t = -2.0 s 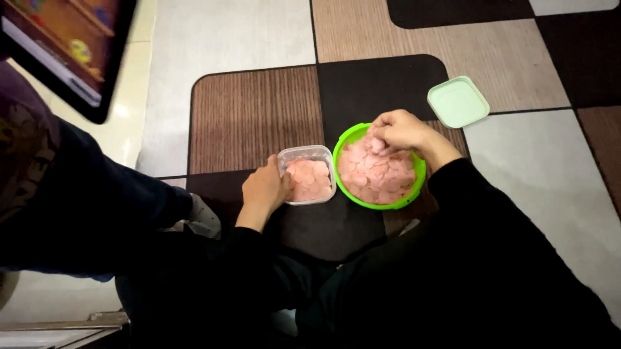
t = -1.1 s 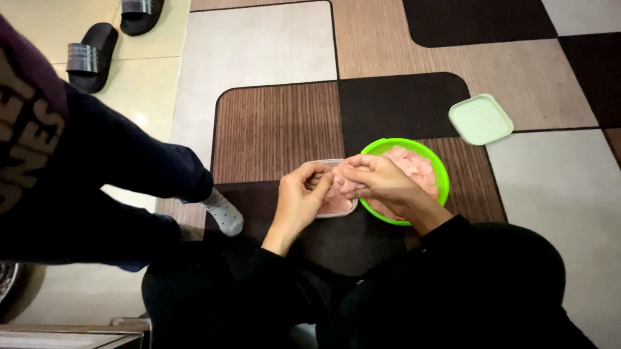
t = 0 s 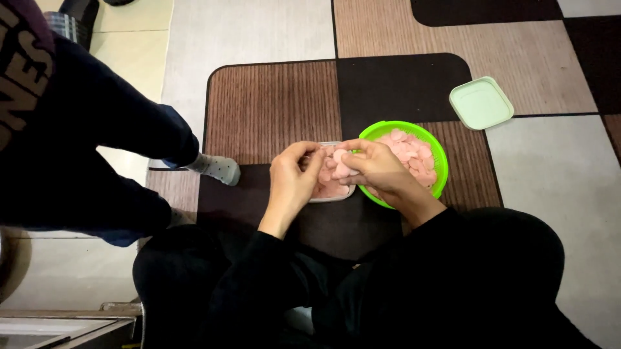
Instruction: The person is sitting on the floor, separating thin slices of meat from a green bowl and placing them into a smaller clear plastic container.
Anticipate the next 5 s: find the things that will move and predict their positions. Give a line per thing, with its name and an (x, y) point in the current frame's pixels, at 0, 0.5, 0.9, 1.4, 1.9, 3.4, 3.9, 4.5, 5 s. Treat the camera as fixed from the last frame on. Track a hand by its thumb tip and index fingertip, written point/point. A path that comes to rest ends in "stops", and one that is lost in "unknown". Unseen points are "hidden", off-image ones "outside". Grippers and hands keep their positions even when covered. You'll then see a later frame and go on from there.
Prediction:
left hand: (321, 157)/(321, 151) (326, 160)/(326, 146) (321, 157)/(323, 152) (342, 169)/(340, 153) (336, 167)/(338, 164) (328, 159)/(328, 149) (323, 158)/(324, 151) (325, 159)/(328, 151) (337, 168)/(334, 165)
right hand: (344, 156)/(338, 145) (346, 162)/(343, 152) (346, 158)/(343, 149) (350, 155)/(349, 146) (346, 153)/(345, 145) (344, 159)/(339, 140) (349, 155)/(345, 134) (353, 153)/(350, 130) (349, 157)/(344, 134)

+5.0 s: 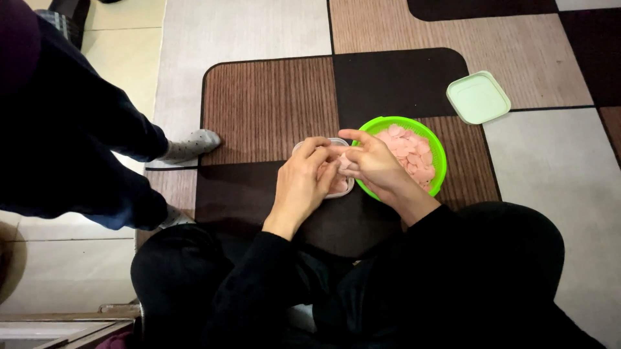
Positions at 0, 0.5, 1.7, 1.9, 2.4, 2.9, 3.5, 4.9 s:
handful of pink meat slices: (344, 161) (355, 157) (329, 172) (329, 172) (329, 172) (329, 172) hidden hidden
handful of pink meat slices: hidden hidden hidden hidden (383, 169) (376, 168) (346, 163) (331, 165)
left hand: (336, 166)/(333, 163) (329, 162)/(332, 149) (314, 167)/(317, 165) (308, 173)/(298, 152) (304, 180)/(292, 158) (303, 184)/(292, 159) (339, 168)/(331, 143) (324, 158)/(319, 153)
right hand: (348, 155)/(342, 132) (359, 146)/(354, 129) (395, 110)/(387, 107) (402, 134)/(402, 123) (378, 180)/(384, 158) (372, 175)/(374, 170) (348, 157)/(346, 147) (335, 159)/(333, 163)

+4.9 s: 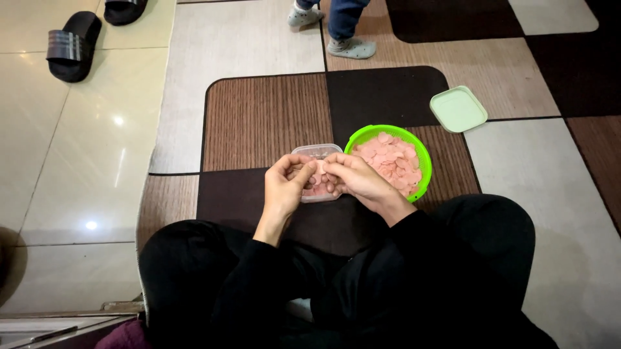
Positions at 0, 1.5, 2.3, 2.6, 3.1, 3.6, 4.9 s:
handful of pink meat slices: (320, 172) (324, 163) (340, 162) (330, 170) (327, 171) (334, 162) (327, 180)
left hand: (313, 165)/(309, 161) (309, 168)/(306, 166) (310, 166)/(311, 159) (327, 175)/(325, 161) (322, 172)/(320, 172) (319, 169)/(318, 168) (320, 174)/(325, 166)
right hand: (324, 165)/(322, 169) (331, 167)/(325, 152) (344, 157)/(342, 147) (333, 160)/(329, 157) (332, 165)/(327, 159) (338, 158)/(335, 149) (380, 141)/(379, 133)

